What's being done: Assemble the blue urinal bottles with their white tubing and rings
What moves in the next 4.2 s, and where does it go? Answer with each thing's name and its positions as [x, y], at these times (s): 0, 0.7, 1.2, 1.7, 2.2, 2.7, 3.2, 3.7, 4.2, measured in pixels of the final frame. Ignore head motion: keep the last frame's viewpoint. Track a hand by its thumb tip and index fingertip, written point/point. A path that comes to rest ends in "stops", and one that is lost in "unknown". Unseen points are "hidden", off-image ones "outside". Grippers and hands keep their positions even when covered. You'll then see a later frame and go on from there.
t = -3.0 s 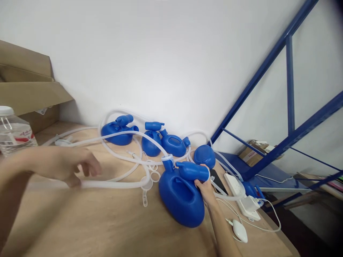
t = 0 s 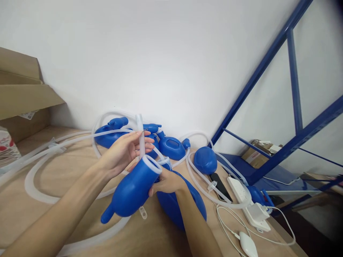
blue funnel attachment: [134, 188] [184, 141] [184, 143] [179, 148] [185, 155] [185, 163] [189, 151] [192, 143] [184, 147]
white corrugated tube: [99, 238] [85, 202] [86, 202] [79, 202] [84, 200] [87, 212] [89, 215] [81, 182] [83, 179]
white plastic ring: [152, 163] [184, 147] [207, 136] [203, 148] [211, 154] [214, 165] [216, 156] [217, 149] [210, 151]
left hand: [143, 133]/[151, 134] [153, 154]/[136, 163] [150, 152]/[133, 161] [150, 148]/[144, 143] [150, 158]/[150, 159] [152, 160]/[140, 173] [155, 153]/[150, 165] [158, 154]/[155, 151] [147, 141]/[151, 153]
right hand: [144, 201]/[134, 175] [195, 143]/[196, 129] [194, 146]/[192, 130] [192, 147]/[184, 145] [197, 155]/[190, 149] [198, 169]/[190, 159] unknown

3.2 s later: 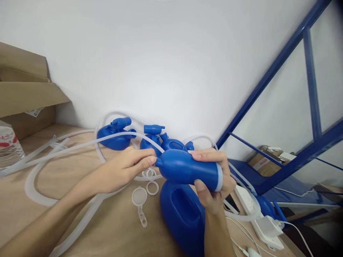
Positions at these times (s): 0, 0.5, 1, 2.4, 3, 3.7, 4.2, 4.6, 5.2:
blue funnel attachment: [195, 157] [198, 148] [189, 151] [184, 155] [186, 154] [185, 151] [183, 151] [182, 148] [168, 150]
white corrugated tube: [80, 227] [76, 187] [77, 184] [76, 184] [76, 189] [76, 189] [77, 189] [99, 173] [71, 192]
white plastic ring: [226, 164] [226, 156] [218, 157] [212, 161] [216, 158] [213, 154] [208, 154] [208, 150] [192, 149]
left hand: [158, 157]/[152, 169] [160, 159]/[157, 155] [149, 144]/[153, 157] [160, 161]/[140, 173] [156, 158]/[142, 179] [161, 157]/[144, 172] [158, 157]/[144, 167] [155, 153]/[149, 171] [161, 165]/[154, 142]

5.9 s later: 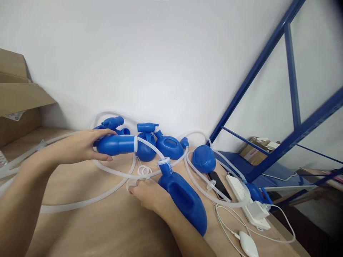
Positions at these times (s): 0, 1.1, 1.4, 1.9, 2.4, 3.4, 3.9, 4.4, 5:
blue funnel attachment: [115, 145] [153, 163] [158, 168] [155, 160] [151, 161] stops
white corrugated tube: [11, 183] [75, 184] [77, 186] [74, 196] [89, 209] [79, 184] [78, 186] [78, 185] [68, 192]
translucent cap with strap: [132, 186] [179, 170] [184, 177] [181, 166] [183, 165] [172, 160] hidden hidden [168, 161]
white plastic ring: [136, 144] [172, 170] [177, 179] [176, 165] [173, 164] [169, 161] hidden hidden hidden
left hand: [113, 155]/[115, 136] [145, 160]/[155, 148] [144, 159]/[159, 151] [154, 164]/[160, 140] [154, 173]/[148, 133] [154, 167]/[146, 137] [155, 166]/[144, 137] [154, 165]/[143, 138] [154, 167]/[146, 142]
right hand: [141, 193]/[131, 194] [188, 142]/[183, 130] [187, 144]/[192, 124] [193, 134]/[177, 128] [190, 136]/[166, 130] [180, 142]/[174, 129] [168, 145]/[161, 139] [165, 148]/[157, 142] [164, 153]/[156, 143]

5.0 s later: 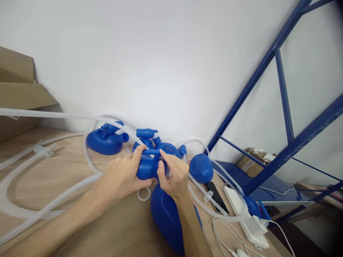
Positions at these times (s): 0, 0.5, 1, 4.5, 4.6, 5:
blue funnel attachment: [148, 166] [154, 177] [160, 153] [51, 119] stops
white corrugated tube: [62, 196] [54, 211] [85, 242] outside stops
translucent cap with strap: [167, 168] [174, 181] [177, 142] hidden hidden hidden
white plastic ring: hidden [172, 181] [176, 144] hidden hidden hidden
blue urinal bottle with funnel: [106, 140] [106, 140] [106, 140] [89, 137] [93, 137] [103, 144]
white corrugated tube: [19, 213] [19, 213] [19, 213] [26, 222] [21, 217] [23, 203]
left hand: [151, 174]/[145, 148] [150, 192]/[154, 154] [154, 161]/[153, 149] [53, 150]/[69, 137] [53, 143]/[68, 127] [63, 126]/[73, 117]
right hand: [163, 160]/[155, 149] [165, 159]/[166, 159] [186, 193]/[187, 179] [100, 133]/[102, 128] [111, 135]/[117, 126] [124, 142]/[129, 136]

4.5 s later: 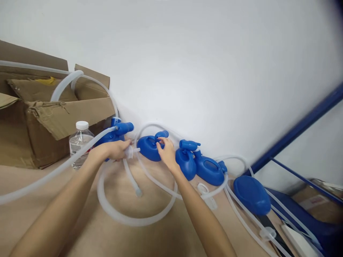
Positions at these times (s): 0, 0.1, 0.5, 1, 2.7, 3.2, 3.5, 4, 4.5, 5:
blue urinal bottle with funnel: [152, 147] [152, 147] [158, 154] [176, 179] outside outside outside outside [217, 242] [220, 246]
white corrugated tube: [118, 216] [117, 211] [122, 202] [139, 227] [146, 223] stops
white plastic ring: hidden hidden hidden hidden [206, 192] [230, 187] [239, 234] hidden hidden hidden
white plastic ring: hidden hidden hidden hidden [191, 194] [191, 195] [190, 196] [189, 194] [186, 207] [188, 221]
left hand: [126, 155]/[132, 144] [127, 149]/[132, 135] [136, 137]/[139, 128] [160, 152]/[162, 143] [185, 202]/[189, 194] unknown
right hand: [155, 143]/[156, 138] [162, 145]/[166, 136] [174, 154]/[176, 147] [206, 163]/[201, 155] [205, 196]/[205, 197] [232, 191]/[232, 198] [240, 250]/[237, 238] outside/[216, 223] [220, 244]/[202, 207] [215, 239]/[202, 203]

